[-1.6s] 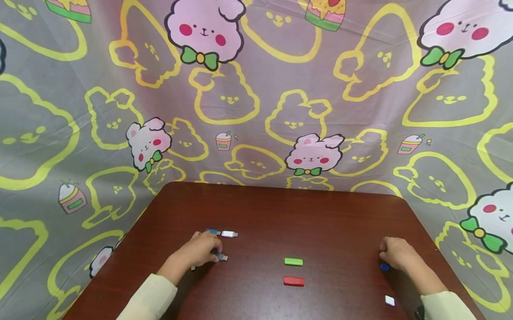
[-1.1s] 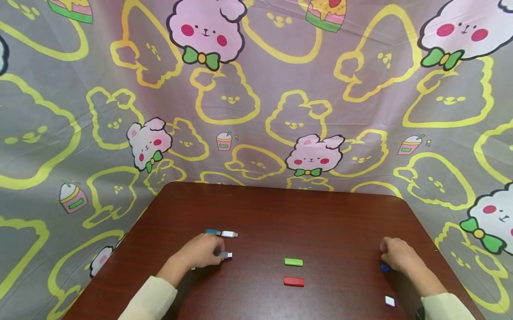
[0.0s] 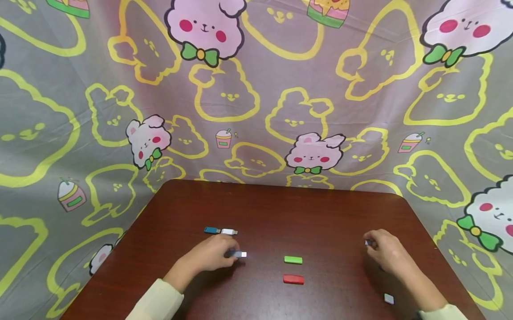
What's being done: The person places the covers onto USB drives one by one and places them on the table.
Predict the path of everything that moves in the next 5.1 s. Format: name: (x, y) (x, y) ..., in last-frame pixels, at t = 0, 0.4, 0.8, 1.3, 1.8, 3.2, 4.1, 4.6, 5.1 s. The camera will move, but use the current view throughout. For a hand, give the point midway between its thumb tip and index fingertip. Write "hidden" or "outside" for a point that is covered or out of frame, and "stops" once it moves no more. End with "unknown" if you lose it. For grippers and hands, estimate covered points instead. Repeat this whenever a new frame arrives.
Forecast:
gray USB drive: (237, 254) (243, 257) (248, 258) (254, 259) (260, 259) (273, 261) (281, 263) (284, 264) (286, 264)
gray USB cap: (368, 243) (358, 246) (350, 249) (339, 254) (331, 257) (314, 261) (304, 264) (301, 265) (299, 264)
left hand: (236, 258) (241, 261) (246, 262) (252, 263) (259, 263) (272, 264) (281, 265) (284, 266) (285, 266)
right hand: (367, 245) (356, 249) (349, 252) (339, 256) (330, 259) (312, 264) (302, 267) (299, 268) (298, 269)

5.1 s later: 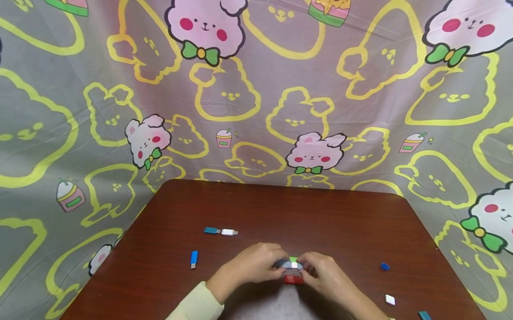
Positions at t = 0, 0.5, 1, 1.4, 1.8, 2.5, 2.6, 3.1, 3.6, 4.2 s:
gray USB drive: (287, 265) (288, 265) (289, 264) (290, 263) (291, 262) (289, 259) (289, 259) (282, 261) (271, 264) (264, 266)
gray USB cap: (300, 266) (300, 265) (299, 264) (298, 263) (297, 262) (295, 259) (295, 259) (288, 261) (277, 265) (270, 267)
left hand: (286, 268) (287, 268) (289, 267) (289, 266) (290, 264) (288, 261) (288, 262) (280, 263) (269, 265) (264, 270)
right hand: (299, 270) (299, 269) (298, 268) (296, 266) (296, 264) (293, 261) (293, 261) (293, 264) (304, 265) (319, 268)

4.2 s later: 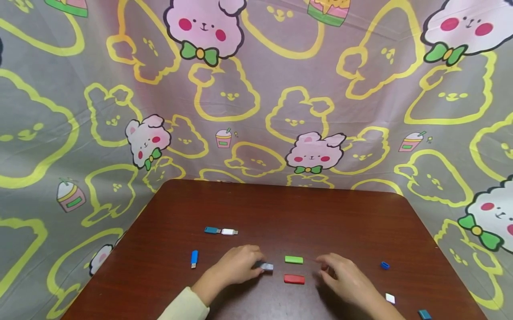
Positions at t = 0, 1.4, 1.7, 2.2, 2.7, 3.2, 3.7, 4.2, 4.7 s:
left hand: (264, 269) (257, 261) (249, 249) (241, 240) (233, 238) (232, 236) (231, 235) (231, 234) (235, 232)
right hand: (318, 267) (356, 273) (363, 278) (374, 285) (381, 298) (381, 301) (385, 303) (384, 301) (381, 294)

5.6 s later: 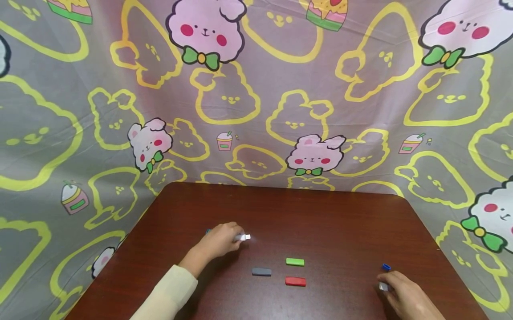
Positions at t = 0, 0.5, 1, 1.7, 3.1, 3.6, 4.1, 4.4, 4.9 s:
white USB drive: (241, 237) (247, 240) (253, 245) (261, 248) (277, 260) (281, 262) (285, 265) (287, 266) (289, 266)
white USB cap: (383, 286) (378, 281) (369, 278) (360, 274) (337, 268) (328, 268) (322, 268) (318, 268) (313, 268)
left hand: (240, 241) (245, 244) (250, 249) (258, 253) (272, 265) (277, 265) (281, 267) (283, 268) (286, 269)
right hand: (380, 288) (376, 283) (367, 280) (357, 276) (335, 271) (327, 271) (321, 271) (315, 271) (311, 270)

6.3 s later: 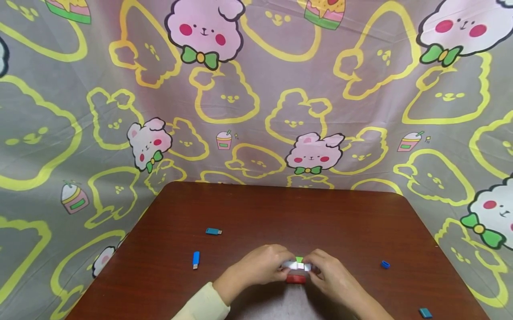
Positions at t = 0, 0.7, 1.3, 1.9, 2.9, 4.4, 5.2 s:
white USB drive: (293, 266) (294, 266) (294, 265) (295, 262) (291, 263) (266, 275) (258, 286)
white USB cap: (307, 267) (305, 267) (303, 266) (302, 263) (298, 263) (274, 276) (266, 286)
left hand: (291, 268) (292, 269) (293, 267) (293, 265) (290, 265) (265, 277) (256, 290)
right hand: (305, 271) (303, 272) (302, 269) (302, 266) (297, 266) (324, 267) (341, 270)

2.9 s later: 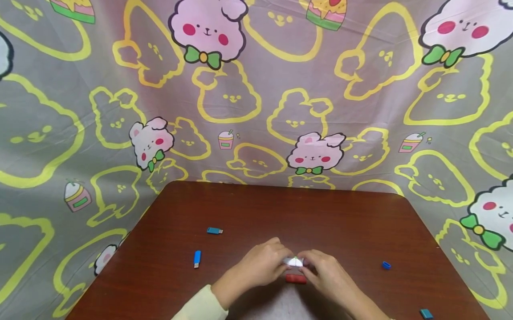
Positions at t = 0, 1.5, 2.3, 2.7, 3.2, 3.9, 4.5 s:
white USB drive: (292, 262) (267, 274) (259, 285) stops
white USB cap: (299, 262) (275, 275) (266, 286) stops
left hand: (291, 265) (266, 276) (257, 289) (257, 291) (258, 292) (250, 259) (233, 240)
right hand: (298, 266) (325, 267) (341, 270) (351, 274) (367, 279) (385, 289) (392, 293)

